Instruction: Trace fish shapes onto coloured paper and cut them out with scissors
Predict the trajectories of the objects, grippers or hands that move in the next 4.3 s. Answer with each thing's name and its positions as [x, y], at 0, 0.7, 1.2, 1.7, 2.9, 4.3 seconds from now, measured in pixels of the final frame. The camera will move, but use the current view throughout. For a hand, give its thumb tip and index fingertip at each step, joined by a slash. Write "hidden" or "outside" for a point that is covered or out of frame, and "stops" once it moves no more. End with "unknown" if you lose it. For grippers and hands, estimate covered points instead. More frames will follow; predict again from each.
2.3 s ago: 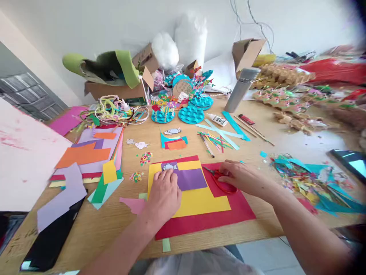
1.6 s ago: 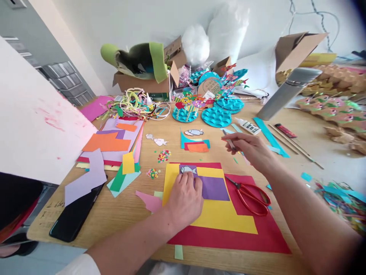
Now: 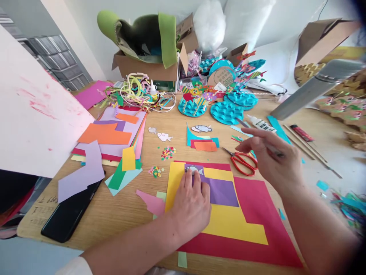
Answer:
white pen with black tip: [259, 137] [206, 149] [202, 152] [201, 153] [202, 151] [205, 150]
right hand: [252, 138]/[241, 133] [195, 147]/[198, 156] [192, 153]/[196, 162] [191, 154]/[194, 161] [194, 152]/[197, 160] [196, 157]/[199, 161]

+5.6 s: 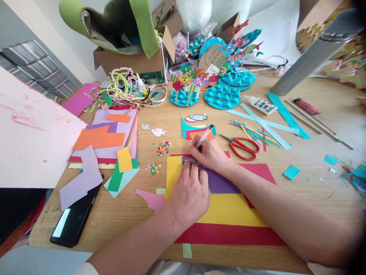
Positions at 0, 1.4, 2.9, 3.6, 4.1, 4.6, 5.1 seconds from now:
white pen with black tip: [202, 139] [203, 139] [212, 144] stops
left hand: [204, 181]/[203, 180] [201, 178]/[201, 173] [200, 176]/[201, 172] [201, 177]/[201, 173] [201, 177]/[200, 171] [201, 177]/[201, 167] [201, 177]/[201, 164]
right hand: [192, 148]/[195, 151] [195, 148]/[197, 150] [200, 153]/[203, 155] [200, 153]/[203, 155] stops

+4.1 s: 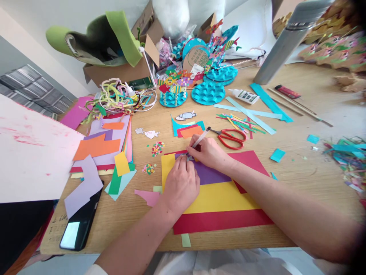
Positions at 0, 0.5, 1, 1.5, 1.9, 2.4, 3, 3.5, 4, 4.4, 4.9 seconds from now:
white pen with black tip: [198, 141] [199, 140] [198, 139] [200, 141] [203, 140] [205, 138] [207, 138] [210, 140] [209, 141] [207, 143] [206, 144]
right hand: [190, 149]/[193, 151] [191, 149]/[195, 151] [191, 150]/[195, 151] [191, 150]/[195, 152] [193, 148]/[198, 151] [195, 147]/[199, 150] [196, 147]/[201, 149] [198, 148]/[202, 150] [197, 148]/[202, 150] stops

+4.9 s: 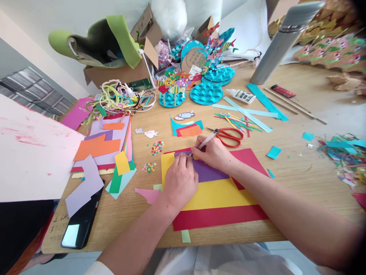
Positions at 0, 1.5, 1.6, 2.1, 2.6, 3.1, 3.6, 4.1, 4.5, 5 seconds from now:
white pen with black tip: [205, 142] [205, 141] [206, 141] [211, 135] [202, 152] [200, 157] [198, 157] [198, 158] [199, 158] [202, 156]
left hand: [191, 168]/[191, 160] [191, 169]/[193, 161] [191, 169]/[193, 161] [178, 166]/[185, 147] [175, 164]/[184, 146] [174, 164]/[184, 147] [176, 163]/[184, 149] stops
right hand: [193, 149]/[200, 151] [196, 151]/[200, 153] [196, 151]/[200, 152] [194, 144]/[199, 143] [189, 158]/[192, 158] [186, 161]/[189, 163] [185, 161]/[188, 163] [187, 161]/[191, 164] stops

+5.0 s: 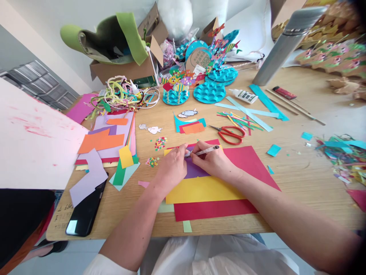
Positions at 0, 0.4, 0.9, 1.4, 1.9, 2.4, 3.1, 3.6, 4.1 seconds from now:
white pen with black tip: [205, 151] [206, 147] [206, 145] [206, 144] [206, 143] stops
left hand: [180, 160]/[189, 146] [183, 156]/[188, 148] [183, 156]/[188, 150] [183, 157]/[188, 150] [183, 157]/[188, 151] [183, 157]/[189, 151] [183, 157]/[189, 150] [183, 157]/[189, 153] [184, 157]/[189, 154]
right hand: [192, 156]/[194, 157] [193, 153]/[197, 155] [194, 152]/[198, 152] [194, 151]/[199, 150] [195, 150]/[199, 150] [195, 151]/[198, 151] [197, 150]/[200, 149] stops

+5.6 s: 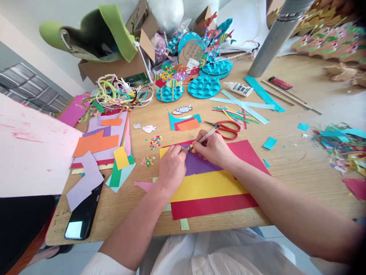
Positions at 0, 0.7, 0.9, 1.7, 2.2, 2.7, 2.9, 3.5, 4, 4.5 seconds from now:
white pen with black tip: [205, 137] [206, 137] [207, 137] [207, 136] [207, 137] [208, 136] [211, 135] [201, 143] [198, 146] [198, 148]
white paper fish template: [185, 149] [185, 149] [185, 149] [185, 149] [185, 149] [185, 149] [185, 149] [181, 149] [179, 150] [177, 152]
left hand: [183, 155]/[188, 152] [184, 154]/[188, 153] [184, 154]/[187, 153] [184, 156]/[188, 152] [184, 156]/[188, 152] [184, 156]/[188, 152] [184, 156]/[188, 152] [184, 159]/[189, 153] [187, 161]/[188, 158] [191, 167]/[185, 157]
right hand: [195, 145]/[198, 146] [198, 144]/[200, 146] [199, 144]/[201, 145] [197, 143]/[199, 144] [197, 144]/[200, 144] [199, 144]/[201, 146] [200, 142]/[202, 143] [191, 140]/[186, 141] [191, 144]/[189, 148] [189, 146]/[189, 150]

